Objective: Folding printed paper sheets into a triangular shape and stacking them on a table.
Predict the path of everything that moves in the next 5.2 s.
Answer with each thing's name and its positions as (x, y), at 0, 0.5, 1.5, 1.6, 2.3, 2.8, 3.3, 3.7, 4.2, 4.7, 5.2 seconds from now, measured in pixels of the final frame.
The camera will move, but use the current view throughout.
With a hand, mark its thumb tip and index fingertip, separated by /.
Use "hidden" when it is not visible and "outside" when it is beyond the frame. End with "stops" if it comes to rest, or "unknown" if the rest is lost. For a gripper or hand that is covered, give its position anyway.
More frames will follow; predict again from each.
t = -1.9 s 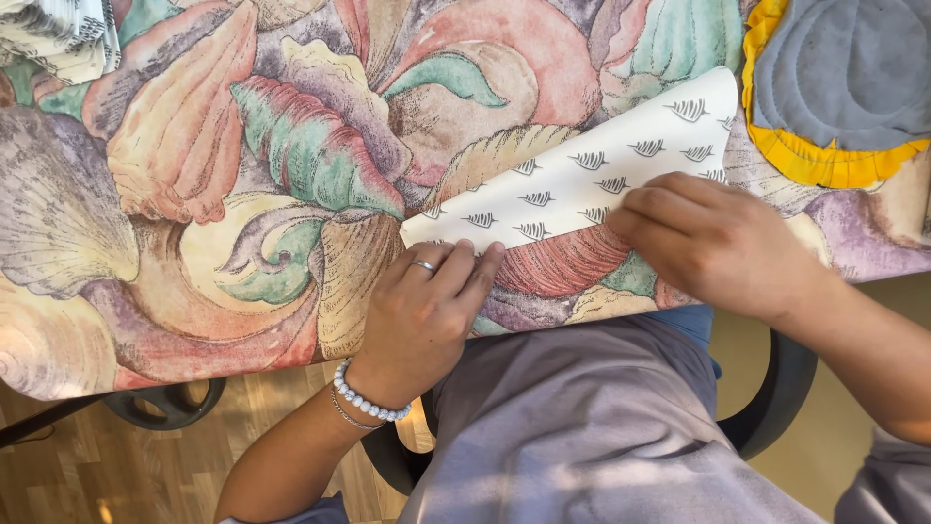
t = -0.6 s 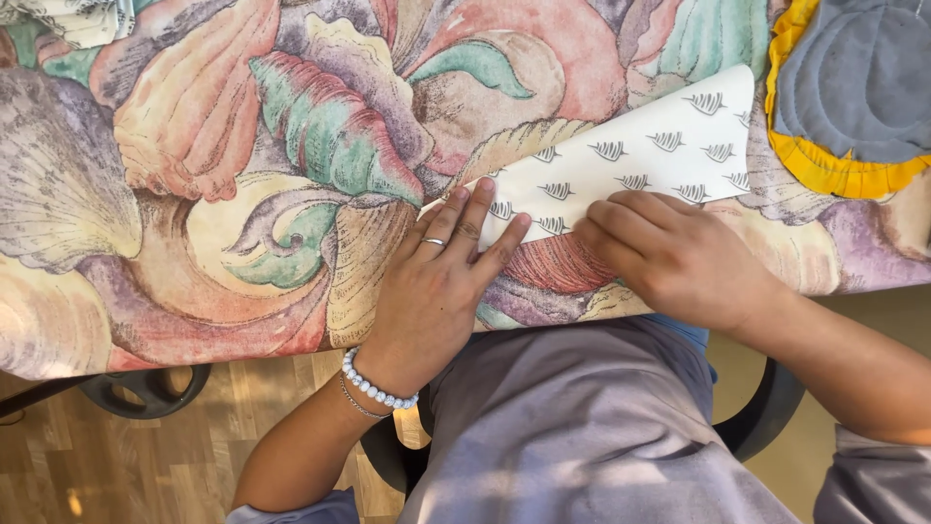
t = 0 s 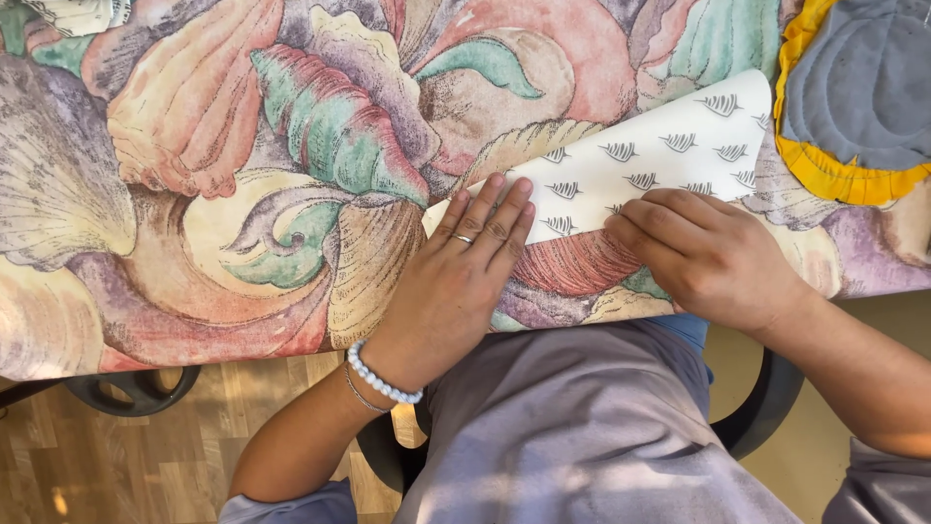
folded white leaf-print paper sheet: (621, 167) (621, 168) (621, 167) (623, 166) (611, 165) (606, 168) (607, 169) (613, 167) (641, 134) outside outside
left hand: (493, 266)/(535, 206) (478, 259)/(525, 220) (507, 254)/(521, 225) (507, 257)/(521, 224) (491, 265)/(566, 223) (462, 265)/(524, 215) (484, 264)/(528, 210) (481, 253)/(528, 206) (543, 201)/(517, 203) outside outside
right hand: (644, 235)/(614, 222) (650, 258)/(628, 213) (573, 199)/(539, 166) (557, 190)/(527, 160) (684, 216)/(663, 201) (693, 227)/(667, 209) (585, 206)/(575, 134) (697, 113)/(710, 71) (600, 151)/(614, 118) outside outside

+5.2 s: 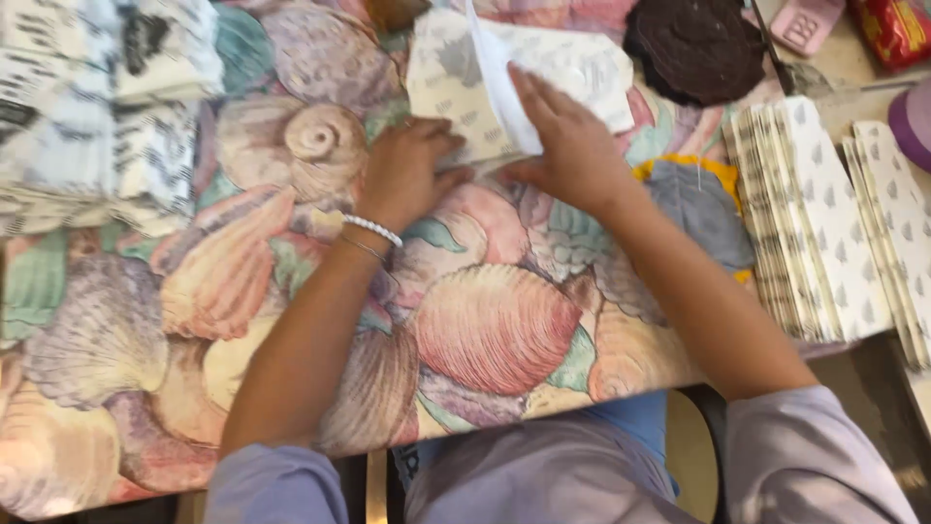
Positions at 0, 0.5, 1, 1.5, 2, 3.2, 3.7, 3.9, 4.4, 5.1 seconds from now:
white leaf-print paper sheet with logo: (524, 84) (520, 67) (517, 76) (521, 78) (515, 77) (404, 137) (412, 155) (423, 159) (422, 177) (429, 165)
left hand: (470, 170)/(461, 145) (459, 151)/(441, 132) (455, 146)/(443, 121) (460, 161)/(438, 172) (451, 146)/(448, 132) (337, 164)/(323, 132) (328, 182)/(330, 172) (358, 193)/(348, 174) (350, 192)/(339, 176) (359, 198)/(346, 181)
right hand: (510, 160)/(522, 65) (487, 135)/(478, 112) (485, 141)/(474, 95) (497, 116)/(495, 77) (486, 141)/(482, 101) (514, 133)/(533, 52) (531, 168)/(555, 96) (533, 170)/(562, 93) (536, 171)/(558, 100) (540, 172)/(559, 109)

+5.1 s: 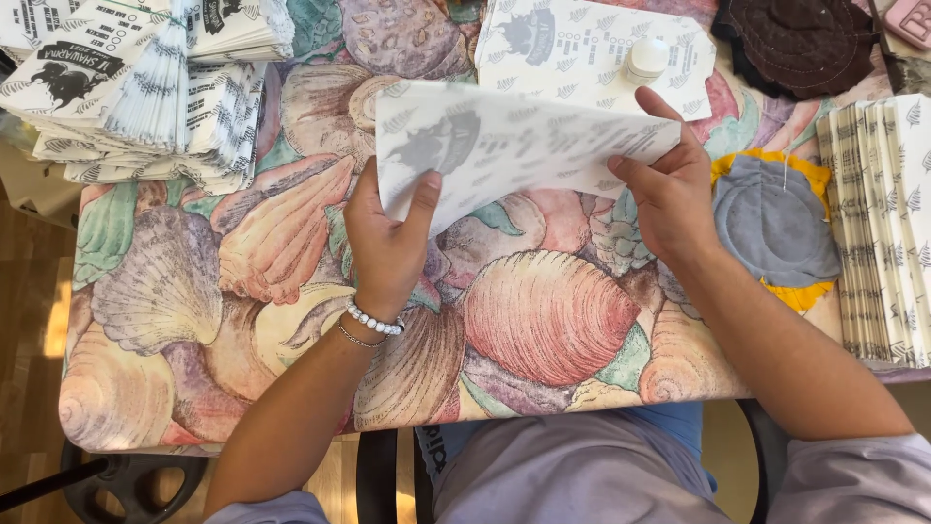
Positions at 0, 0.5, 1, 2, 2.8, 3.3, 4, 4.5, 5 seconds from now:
white leaf-print paper sheet with logo: (512, 143) (516, 147) (507, 141) (508, 157) (550, 318) (544, 299) (531, 307) (527, 309) (545, 311)
left hand: (430, 173)/(416, 155) (431, 173)/(427, 173) (407, 151)/(418, 160) (427, 173)/(426, 173) (443, 275)/(410, 209) (455, 235)/(447, 242) (438, 250)/(440, 247) (404, 242)/(406, 239) (464, 279)/(476, 241)
right hand: (613, 161)/(640, 94) (610, 160)/(635, 103) (607, 172)/(622, 112) (568, 99)/(576, 72) (534, 234)/(534, 235) (533, 235)/(535, 238) (536, 253)/(503, 245) (531, 248)/(491, 242) (564, 234)/(536, 238)

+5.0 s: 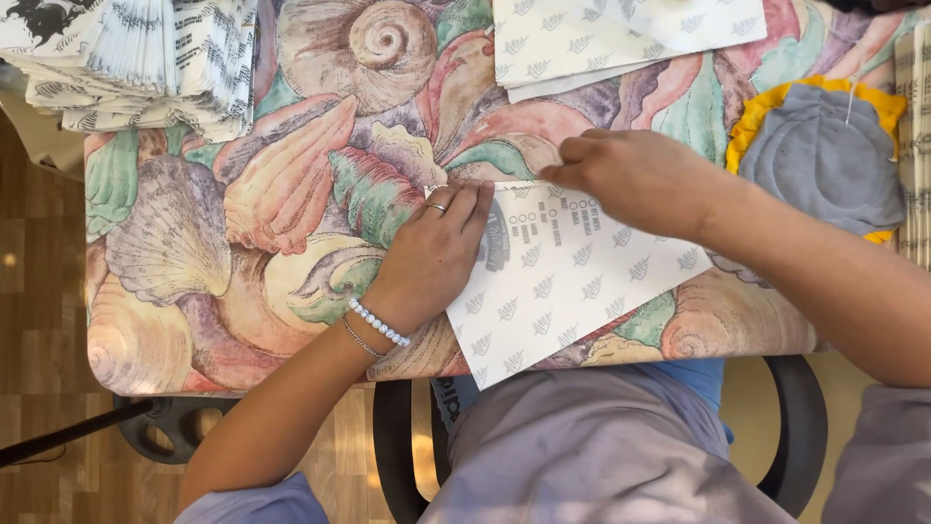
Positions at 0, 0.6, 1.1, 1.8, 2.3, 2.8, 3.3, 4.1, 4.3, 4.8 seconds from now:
white leaf-print paper sheet with logo: (564, 262) (566, 258) (560, 263) (566, 265) (575, 262) (566, 253) (558, 259) (560, 264) (569, 262) (603, 245)
left hand: (478, 227)/(491, 186) (480, 233)/(502, 174) (484, 223)/(509, 182) (485, 228)/(521, 184) (496, 228)/(518, 181) (495, 222)/(508, 182) (495, 222)/(512, 181) (482, 226)/(503, 187) (477, 228)/(497, 186) (556, 206)/(564, 184)
right hand: (589, 177)/(558, 183) (635, 194)/(573, 175) (633, 197)/(570, 180) (661, 194)/(620, 178) (710, 190)/(661, 169) (662, 210)/(652, 195) (569, 203)/(560, 190) (573, 204)/(567, 198) (658, 190)/(659, 181) (678, 192)/(669, 160)

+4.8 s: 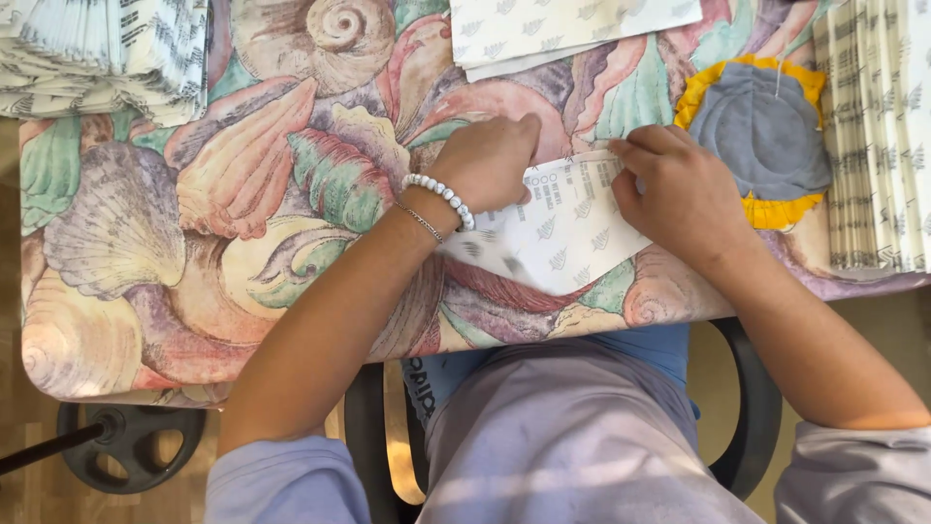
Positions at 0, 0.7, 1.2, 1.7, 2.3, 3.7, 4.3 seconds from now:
white leaf-print paper sheet with logo: (560, 221) (515, 63) (603, 193) (562, 191) (552, 189) (571, 200) (576, 206)
left hand: (514, 185)/(520, 164) (453, 121)/(444, 107) (396, 190)/(402, 119) (443, 180)/(443, 168) (420, 219)/(435, 213) (451, 280)/(456, 277) (441, 279)/(454, 275)
right hand: (626, 165)/(616, 136) (566, 122)/(568, 78) (635, 134)/(627, 129) (577, 120)/(564, 123) (494, 298)/(483, 276) (597, 245)/(579, 240) (643, 240)/(620, 229)

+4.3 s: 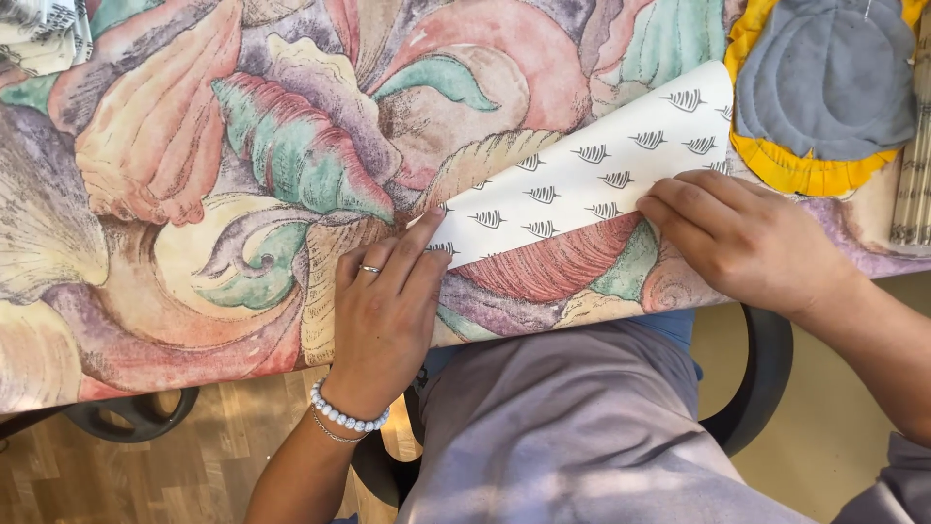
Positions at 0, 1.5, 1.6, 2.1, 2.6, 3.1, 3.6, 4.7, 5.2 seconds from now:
left hand: (430, 268)/(446, 262) (458, 282)/(515, 236) (458, 282)/(512, 236) (443, 278)/(499, 233) (462, 277)/(504, 233) (449, 280)/(511, 234) (476, 276)/(534, 242) (498, 254)/(521, 207) (503, 249)/(523, 208)
right hand: (675, 214)/(647, 199) (589, 245)/(576, 228) (580, 245)/(567, 228) (647, 224)/(624, 208) (543, 212)/(503, 181) (691, 102)/(652, 92) (663, 212)/(640, 200) (590, 215)/(568, 150) (667, 91)/(681, 62)

